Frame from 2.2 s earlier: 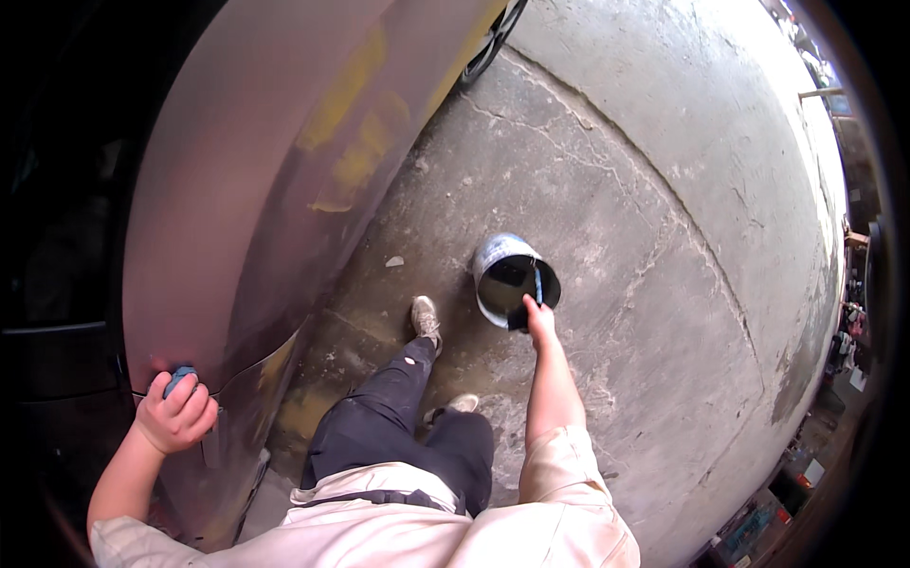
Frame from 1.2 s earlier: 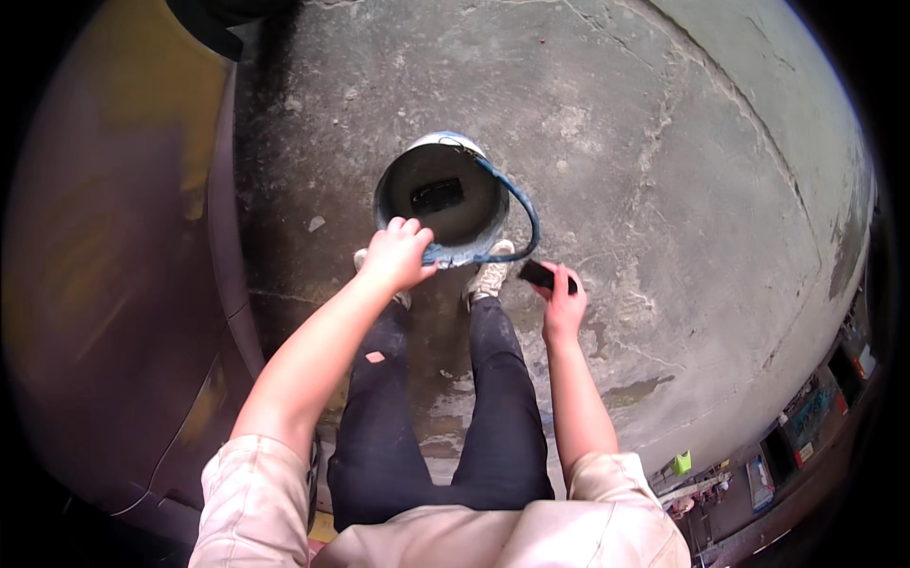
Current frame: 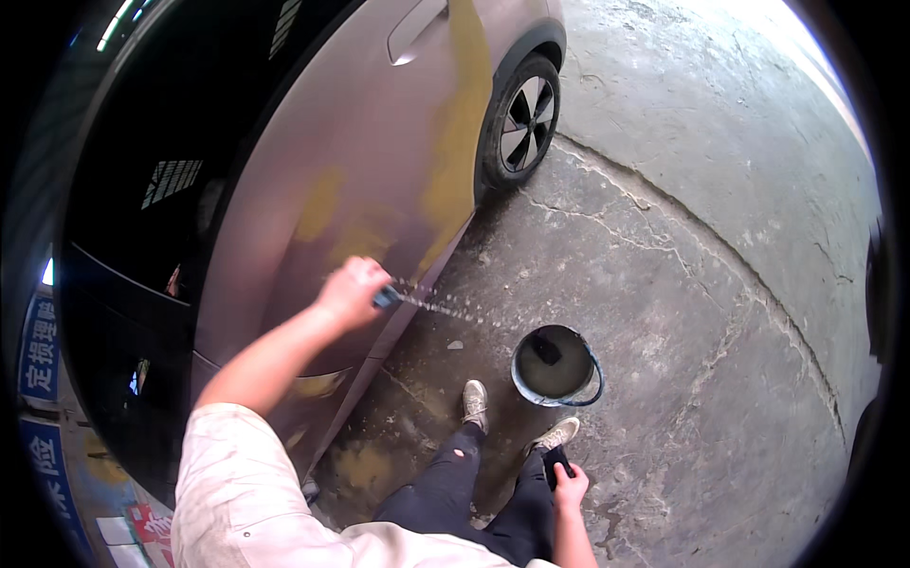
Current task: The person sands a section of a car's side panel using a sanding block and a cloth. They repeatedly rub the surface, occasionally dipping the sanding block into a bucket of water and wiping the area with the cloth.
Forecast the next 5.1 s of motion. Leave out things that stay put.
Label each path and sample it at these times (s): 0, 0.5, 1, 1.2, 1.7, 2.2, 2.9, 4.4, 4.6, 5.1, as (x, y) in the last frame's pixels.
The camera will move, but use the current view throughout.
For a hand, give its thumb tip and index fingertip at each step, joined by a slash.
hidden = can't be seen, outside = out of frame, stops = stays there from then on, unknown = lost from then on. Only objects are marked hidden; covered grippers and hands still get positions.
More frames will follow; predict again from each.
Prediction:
blue cloth: (385, 298) (232, 197) (252, 159) (252, 161) (247, 167) (246, 157) (238, 154) stops
black sanding block: (556, 463) (541, 467) (371, 231) (301, 240) (296, 239) (301, 234) (299, 237) (336, 191) (309, 241) (335, 193)
left hand: (378, 312)/(386, 293) (230, 199)/(235, 182) (257, 158)/(256, 145) (257, 158)/(256, 146) (252, 161)/(253, 152) (253, 152)/(255, 140) (245, 148)/(247, 135) stops
right hand: (553, 467)/(557, 467) (544, 467)/(553, 464) (362, 245)/(381, 223) (291, 254)/(310, 226) (284, 250)/(310, 218) (284, 254)/(310, 220) (281, 252)/(315, 219) (292, 212)/(345, 176) (273, 265)/(317, 225) (297, 210)/(349, 175)

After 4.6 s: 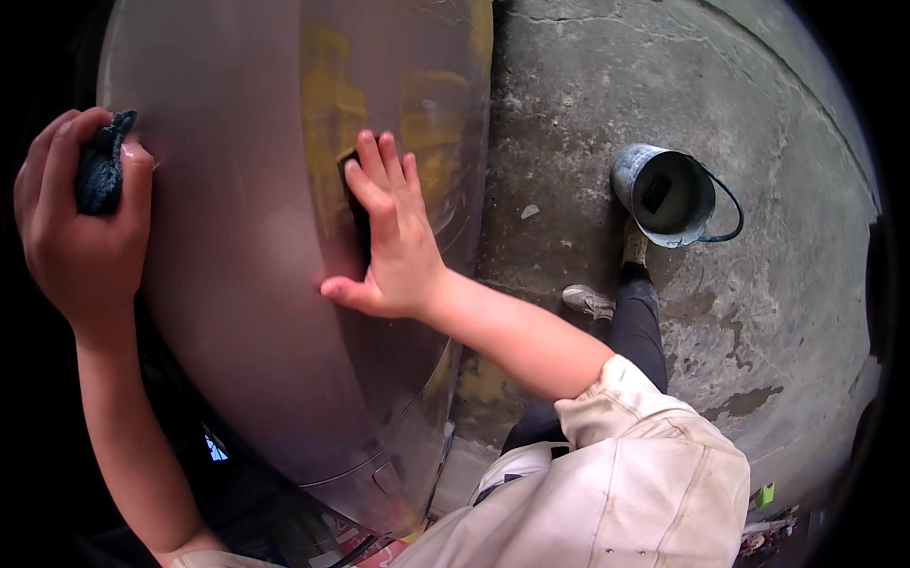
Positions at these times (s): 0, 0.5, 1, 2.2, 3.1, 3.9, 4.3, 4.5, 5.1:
blue cloth: (102, 168) (101, 175) (105, 167) (116, 183) (126, 177) (120, 181) (123, 181) (114, 179) (123, 180)
black sanding block: (355, 202) (348, 85) (360, 137) (282, 57) (317, 211) (309, 245) (309, 223) (304, 27) (315, 240)
left hand: (114, 142)/(99, 118) (114, 149)/(97, 127) (117, 143)/(103, 120) (122, 172)/(128, 138) (127, 152)/(129, 121) (139, 139)/(125, 138) (137, 139)/(125, 137) (134, 140)/(122, 134) (138, 139)/(130, 136)
right hand: (318, 293)/(352, 164) (290, 165)/(354, 41) (301, 238)/(362, 91) (217, 223)/(301, 21) (290, 364)/(316, 186) (307, 388)/(309, 238) (294, 349)/(306, 177) (224, 125)/outside (308, 375)/(321, 226)

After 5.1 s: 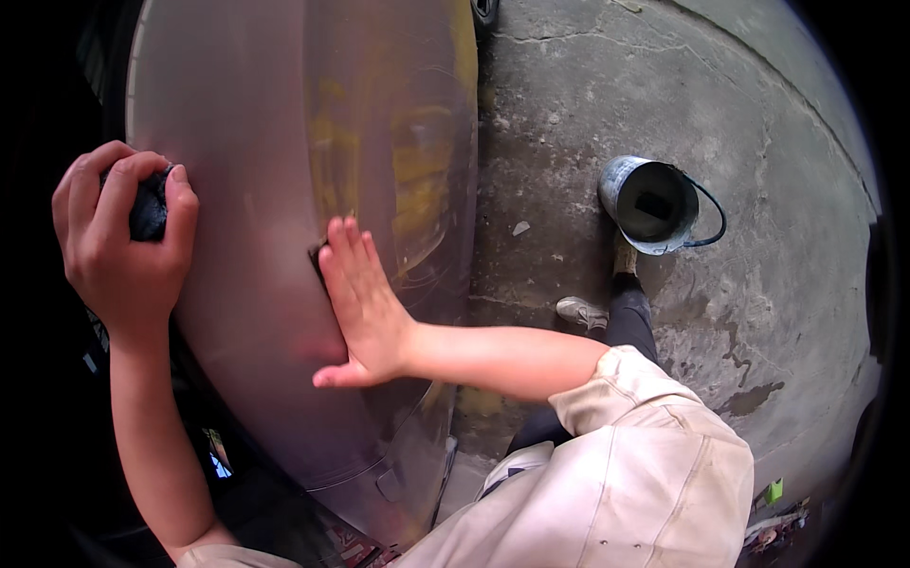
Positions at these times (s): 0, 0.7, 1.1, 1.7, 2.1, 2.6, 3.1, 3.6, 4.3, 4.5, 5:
blue cloth: (149, 207) (149, 220) (147, 228) (167, 227) (167, 226) (159, 235) (167, 192) (162, 156) (162, 157) (153, 160) (166, 163)
black sanding block: (318, 263) (313, 26) (318, 21) (353, 232) (342, 237) (305, 147) (311, 27) (305, 64) (320, 167) (320, 116) (346, 217)
left hand: (162, 171)/(154, 168) (158, 190)/(154, 178) (154, 197)/(151, 184) (175, 199)/(166, 189) (172, 201)/(166, 187) (170, 208)/(161, 196) (167, 149)/(155, 171) (169, 116)/(150, 144) (174, 109)/(155, 136) (163, 121)/(144, 143) (177, 117)/(159, 140)
right hand: (314, 383)/(324, 250) (240, 152)/(323, 19) (259, 175)/(325, 35) (327, 349)/(337, 217) (312, 368)/(321, 223) (267, 277)/(316, 115) (249, 137)/(326, 11) (240, 163)/(325, 14) (291, 278)/(328, 139) (276, 224)/(330, 90) (325, 333)/(344, 206)

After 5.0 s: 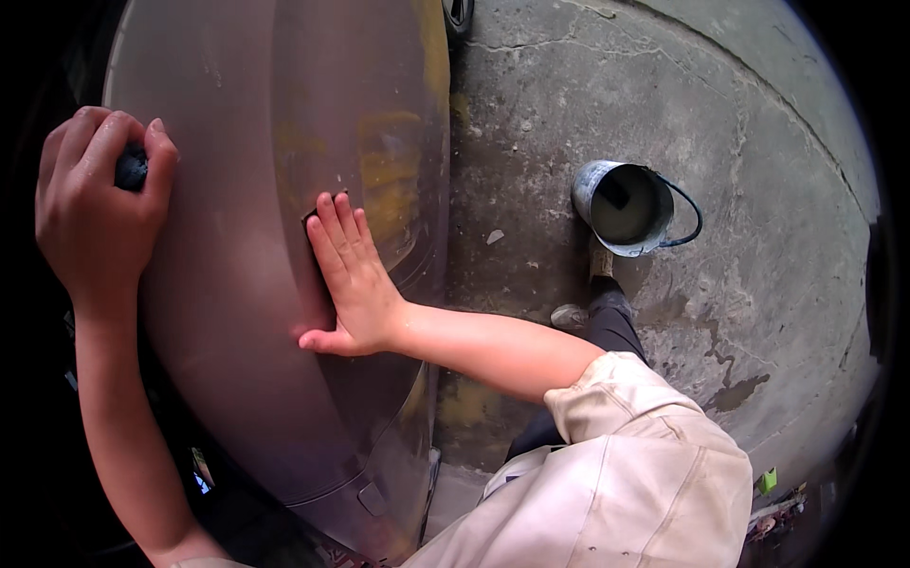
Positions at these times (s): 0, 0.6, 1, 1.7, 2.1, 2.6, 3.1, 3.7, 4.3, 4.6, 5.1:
blue cloth: (132, 169) (113, 170) (108, 175) (120, 188) (115, 201) (103, 215) (106, 204) (131, 211) (146, 161) (153, 158) (139, 160)
black sanding block: (310, 224) (283, 94) (280, 63) (322, 173) (294, 214) (233, 125) (251, 21) (280, 245) (262, 87) (275, 234) (301, 271)
left hand: (144, 122)/(126, 146) (135, 125)/(116, 148) (126, 126)/(111, 149) (135, 138)/(119, 149) (127, 142)/(112, 148) (116, 163)/(108, 173) (121, 153)/(112, 165) (141, 159)/(132, 171) (158, 113)/(154, 128) (164, 111)/(159, 122) (162, 111)/(150, 126)
right hand: (293, 344)/(308, 213) (247, 213)/(296, 74) (244, 192)/(290, 54) (314, 293)/(320, 159) (292, 350)/(296, 197) (208, 295)/(246, 106) (173, 213)/(264, 33) (264, 374)/(276, 204) (212, 233)/(275, 62) (274, 368)/(275, 220) (309, 361)/(294, 270)

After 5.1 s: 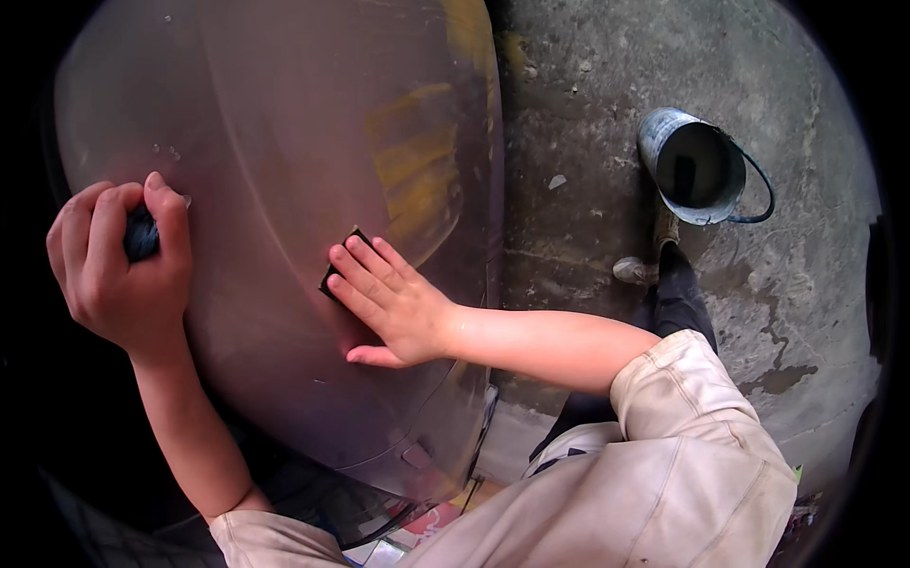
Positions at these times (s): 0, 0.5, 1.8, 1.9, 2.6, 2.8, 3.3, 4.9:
blue cloth: (141, 236) (140, 242) hidden hidden hidden hidden (543, 357) (669, 256)
black sanding block: (338, 270) (415, 303) (797, 345) (802, 327) (812, 192) (835, 242) (832, 373) (820, 314)
left hand: (145, 179)/(138, 201) (143, 185)/(134, 202) (526, 336)/(508, 324) (519, 366)/(504, 359) (520, 365)/(522, 361) (527, 375)/(528, 373) (528, 342)/(533, 344) (684, 240)/(668, 230)
right hand: (353, 352)/(329, 275) (424, 289)/(439, 268) (795, 348)/(801, 351) (799, 336)/(804, 340) (818, 207)/(827, 199) (818, 238)/(826, 227) (831, 384)/(837, 379) (821, 328)/(820, 325)

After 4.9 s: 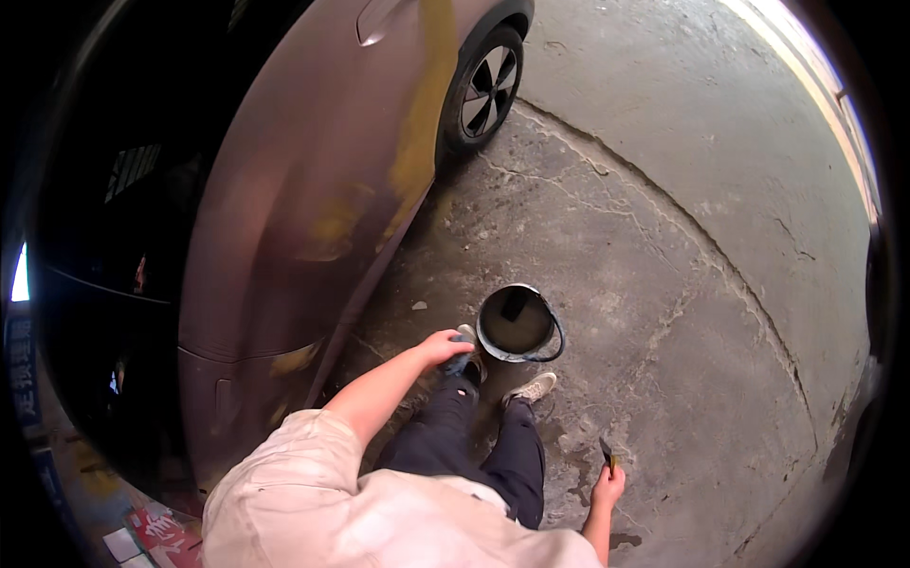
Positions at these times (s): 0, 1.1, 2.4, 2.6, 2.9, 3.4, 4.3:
blue cloth: (458, 355) hidden (231, 284) (225, 246) (229, 231) (243, 210) (247, 208)
black sanding block: (607, 454) (537, 492) (563, 479) (550, 493) (526, 422) (334, 223) (356, 174)
left hand: (471, 346)/(466, 341) (505, 366)/(499, 358) (228, 297)/(235, 279) (218, 254)/(230, 238) (225, 232)/(235, 222) (246, 208)/(251, 200) (251, 209)/(257, 197)
right hand: (606, 464)/(608, 465) (544, 494)/(539, 506) (558, 486)/(566, 487) (544, 492)/(551, 495) (516, 428)/(530, 422) (308, 250)/(334, 223) (288, 198)/(347, 163)

